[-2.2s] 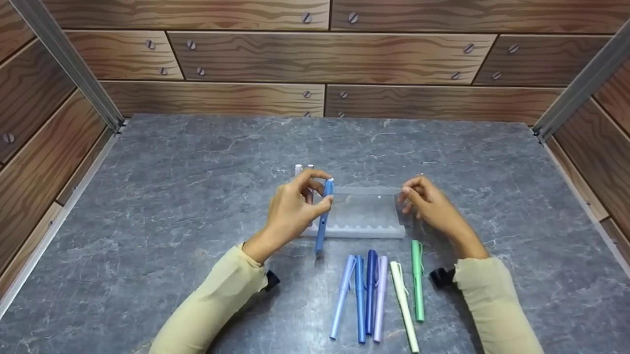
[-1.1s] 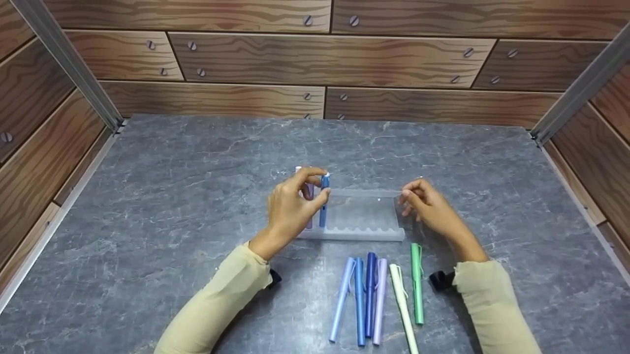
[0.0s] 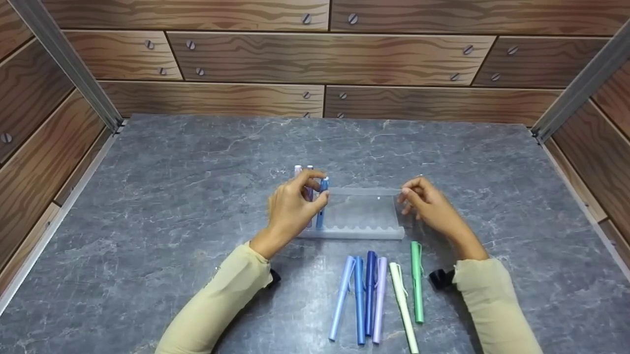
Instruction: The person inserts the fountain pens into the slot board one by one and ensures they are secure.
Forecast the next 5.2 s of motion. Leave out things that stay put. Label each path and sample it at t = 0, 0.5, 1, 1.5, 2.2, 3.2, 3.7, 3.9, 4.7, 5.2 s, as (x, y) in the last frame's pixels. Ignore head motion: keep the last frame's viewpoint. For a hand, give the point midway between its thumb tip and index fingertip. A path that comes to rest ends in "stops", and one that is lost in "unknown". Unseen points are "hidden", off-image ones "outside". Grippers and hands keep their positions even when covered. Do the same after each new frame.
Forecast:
left hand: (335, 189) (335, 185) (334, 183) (344, 197) (356, 228) (363, 264) (363, 268) (363, 269) (362, 271) (357, 272)

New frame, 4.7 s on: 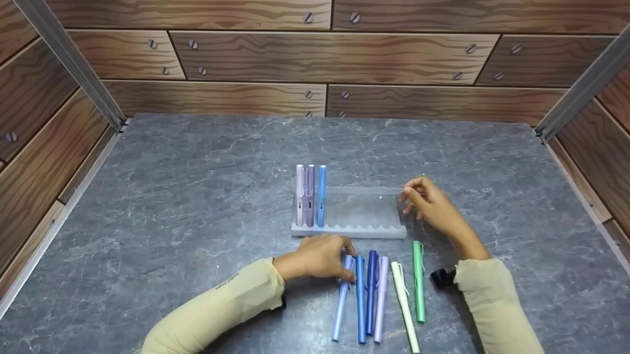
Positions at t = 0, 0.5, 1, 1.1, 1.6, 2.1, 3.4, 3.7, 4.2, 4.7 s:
periwinkle blue fountain pen: (343, 298) (341, 300) (342, 302) (342, 302) (336, 299) (339, 287) (332, 224) (327, 214) (327, 200) (329, 203)
left hand: (363, 270) (359, 271) (358, 273) (358, 273) (358, 270) (361, 257) (346, 206) (340, 197) (337, 188) (339, 191)

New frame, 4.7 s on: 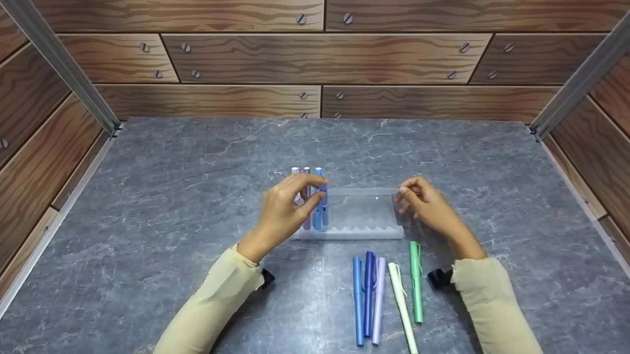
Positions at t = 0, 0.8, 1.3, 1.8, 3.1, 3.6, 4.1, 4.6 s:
left hand: (334, 193) (341, 199) (340, 194) (342, 193) (348, 202) (361, 225) (370, 251) (372, 263)

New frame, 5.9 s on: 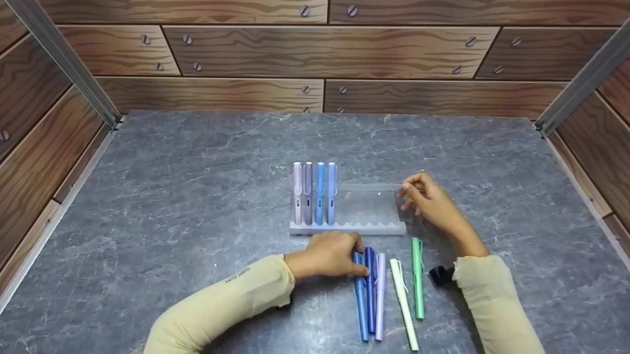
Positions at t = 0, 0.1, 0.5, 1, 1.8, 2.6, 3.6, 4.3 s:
medium blue fountain pen: (360, 296) (361, 296) (354, 296) (351, 295) (345, 290) (346, 264) (350, 229) (348, 211)
left hand: (373, 265) (371, 265) (371, 265) (369, 265) (365, 262) (365, 234) (365, 205) (362, 194)

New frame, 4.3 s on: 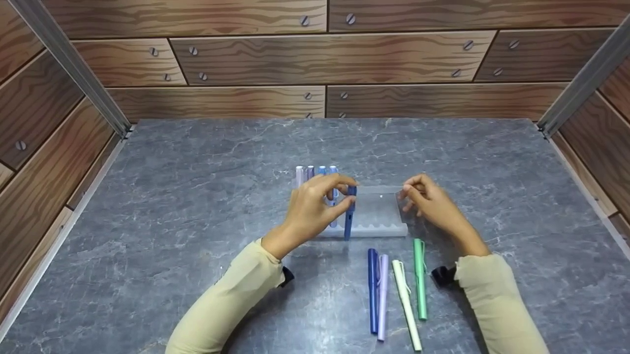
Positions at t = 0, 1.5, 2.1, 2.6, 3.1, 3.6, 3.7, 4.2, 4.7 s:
medium blue fountain pen: (349, 212) (345, 204) (344, 201) stops
left hand: (363, 196) (358, 190) (356, 186) (356, 183) (358, 189) (377, 230) (380, 235) (385, 251) (384, 261)

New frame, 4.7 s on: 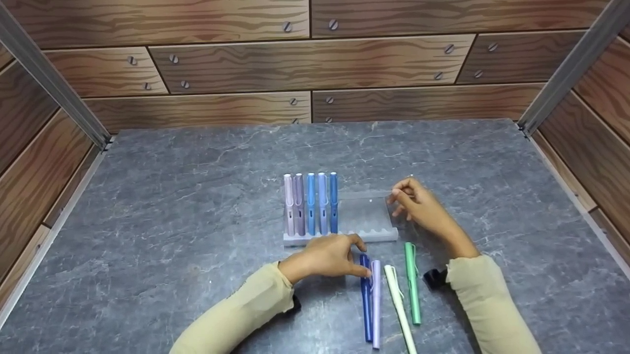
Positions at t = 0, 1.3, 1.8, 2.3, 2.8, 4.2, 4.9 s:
navy blue fountain pen: (365, 298) (365, 298) (366, 298) (361, 298) (353, 297) (348, 297) (350, 280)
left hand: (375, 266) (375, 268) (375, 268) (374, 268) (373, 270) (372, 271) (373, 249)

